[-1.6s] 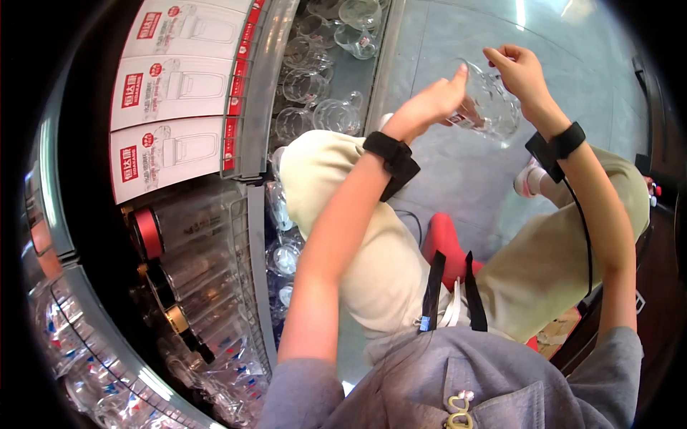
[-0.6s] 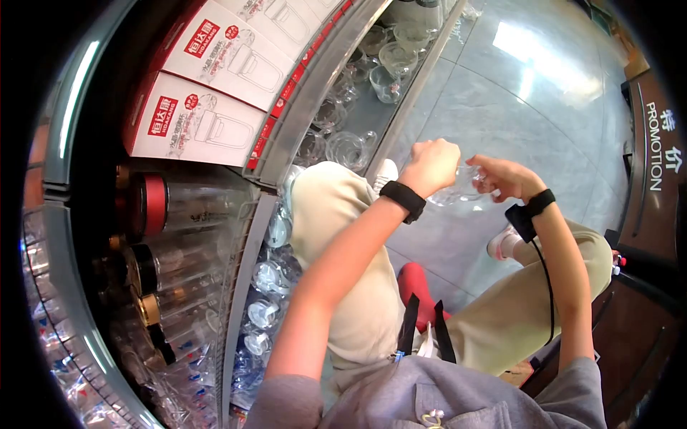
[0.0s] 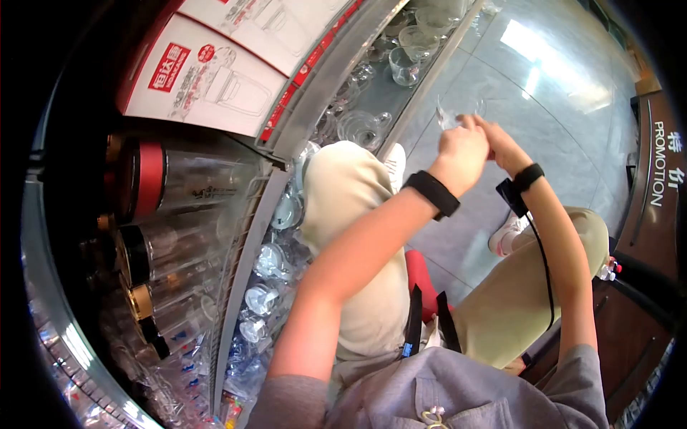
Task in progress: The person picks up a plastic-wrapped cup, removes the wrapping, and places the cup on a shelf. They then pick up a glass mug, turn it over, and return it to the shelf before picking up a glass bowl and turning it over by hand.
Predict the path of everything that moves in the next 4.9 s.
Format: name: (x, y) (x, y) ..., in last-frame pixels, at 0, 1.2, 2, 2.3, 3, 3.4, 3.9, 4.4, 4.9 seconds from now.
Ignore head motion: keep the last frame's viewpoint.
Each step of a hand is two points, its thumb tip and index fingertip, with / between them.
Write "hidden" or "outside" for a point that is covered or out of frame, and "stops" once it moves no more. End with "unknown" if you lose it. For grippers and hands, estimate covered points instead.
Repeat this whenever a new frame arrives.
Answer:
rounded glass mug: (459, 112) (379, 93) stops
left hand: (476, 154)/(472, 148) (451, 230)/(456, 215) (442, 207)/(439, 188) (443, 208)/(438, 188) (459, 242)/(460, 220) (458, 243)/(460, 218) (464, 238)/(466, 217) (477, 212)/(479, 193) (467, 192)/(462, 176)
right hand: (469, 121)/(471, 135) (388, 91)/(399, 104) (385, 92)/(399, 98) (387, 87)/(403, 87) (383, 99)/(388, 119) (391, 96)/(397, 112) (393, 89)/(405, 111) (416, 67)/(423, 49) (409, 75)/(414, 48)

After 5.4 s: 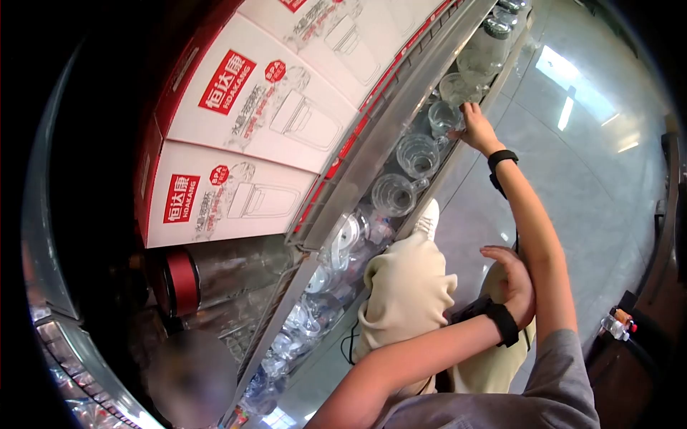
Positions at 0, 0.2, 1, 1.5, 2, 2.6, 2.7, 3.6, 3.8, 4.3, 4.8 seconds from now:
tall straight glass mug with red label: (445, 119) (446, 119) (461, 119) (593, 251) (597, 276) (573, 252) (575, 247) stops
left hand: (494, 274)/(491, 252) (496, 269)/(494, 247) (526, 289)/(525, 275) (574, 182)/(568, 180) (615, 239)/(618, 226) (605, 227)/(592, 221) (604, 218)/(591, 217) (609, 225)/(589, 216) (609, 222)/(590, 221) (605, 216)/(587, 227) (603, 214)/(585, 226)
right hand: (451, 134)/(463, 109) (452, 135)/(464, 113) (475, 137)/(494, 134) (620, 247)/(615, 271) (641, 261)/(632, 288) (604, 234)/(607, 260) (607, 231)/(610, 257) (606, 228)/(610, 253) (606, 230)/(612, 256) stops

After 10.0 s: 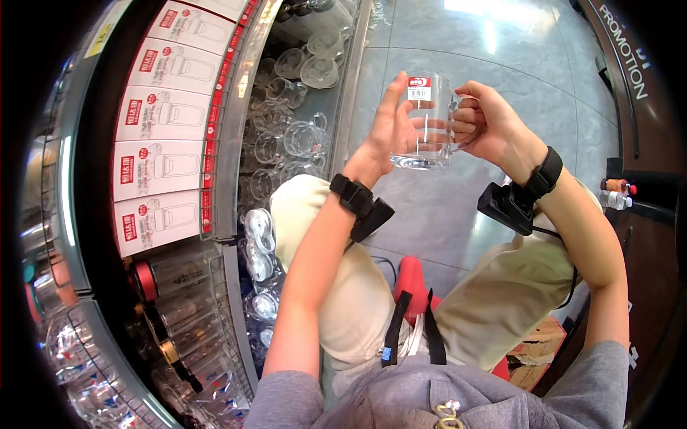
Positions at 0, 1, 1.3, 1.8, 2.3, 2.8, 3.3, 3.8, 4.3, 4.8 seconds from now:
tall straight glass mug with red label: (421, 121) (422, 121) (422, 121) (422, 122) (423, 121) (421, 119) (442, 147) (429, 149) (429, 145) (425, 142)
left hand: (397, 74)/(436, 106) (398, 75)/(437, 107) (398, 75)/(436, 107) (399, 73)/(437, 106) (393, 74)/(429, 93) (402, 80)/(426, 99) (414, 119)/(422, 125) (416, 115)/(428, 130) (426, 115)/(431, 129) (439, 158)/(430, 117)
right hand: (456, 89)/(486, 108) (457, 88)/(487, 109) (457, 89)/(484, 106) (458, 88)/(483, 105) (453, 85)/(470, 98) (450, 86)/(454, 100) (438, 148)/(439, 152) (435, 144)/(442, 151) (449, 142)/(450, 148) (465, 127)/(471, 146)

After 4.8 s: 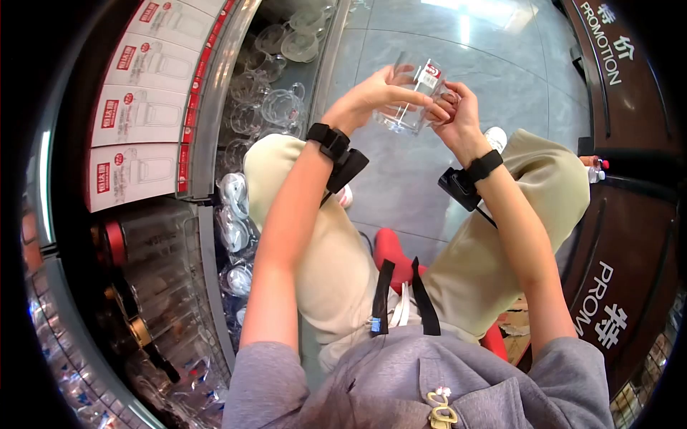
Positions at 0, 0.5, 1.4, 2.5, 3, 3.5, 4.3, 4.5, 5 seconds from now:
tall straight glass mug with red label: (410, 94) (407, 82) (385, 92) hidden (380, 109) (292, 62) (281, 76) (285, 77) (290, 80)
left hand: (425, 103)/(414, 74) (406, 110)/(418, 55) (393, 111)/(395, 69) (452, 100)/(449, 100) (458, 114)/(465, 105) (419, 43)/(417, 57) (378, 59)/(367, 58) (370, 62)/(362, 59) (362, 56)/(357, 54)
right hand: (447, 83)/(453, 98) (447, 81)/(462, 100) (421, 63)/(430, 89) (404, 136)/(414, 137) (388, 114)/(403, 122) (303, 50)/(316, 54) (280, 63)/(297, 68) (284, 65)/(300, 68) (288, 68)/(306, 70)

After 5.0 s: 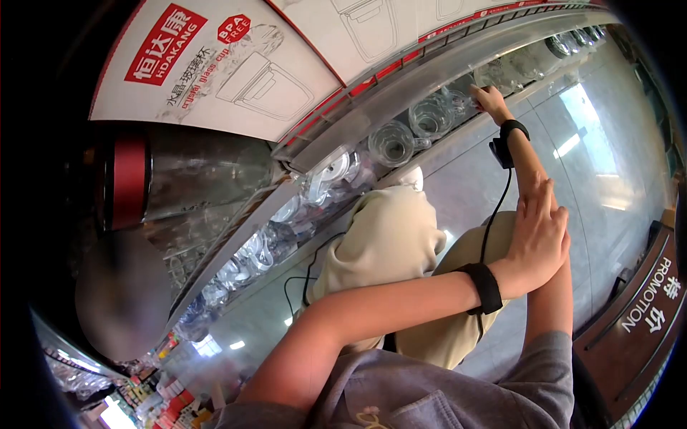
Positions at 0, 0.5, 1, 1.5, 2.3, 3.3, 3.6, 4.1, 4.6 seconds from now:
red plastic stool: hidden hidden hidden hidden outside (463, 290) (483, 320) (513, 367) (513, 372)
left hand: (562, 229)/(560, 218) (576, 263)/(575, 248) (567, 338)/(579, 321) (572, 293)/(577, 281) (363, 268)/(361, 274) (489, 233)/(482, 243) (480, 232)/(475, 240) (467, 214)/(465, 217) (488, 194)/(485, 194)
right hand: (467, 85)/(475, 102) (496, 97)/(502, 100) (538, 186)/(541, 183) (567, 223)/(570, 220) (559, 377)/(556, 372) (504, 338)/(493, 346) (512, 328)/(501, 337) (515, 335)/(503, 343) (580, 313)/(581, 313)

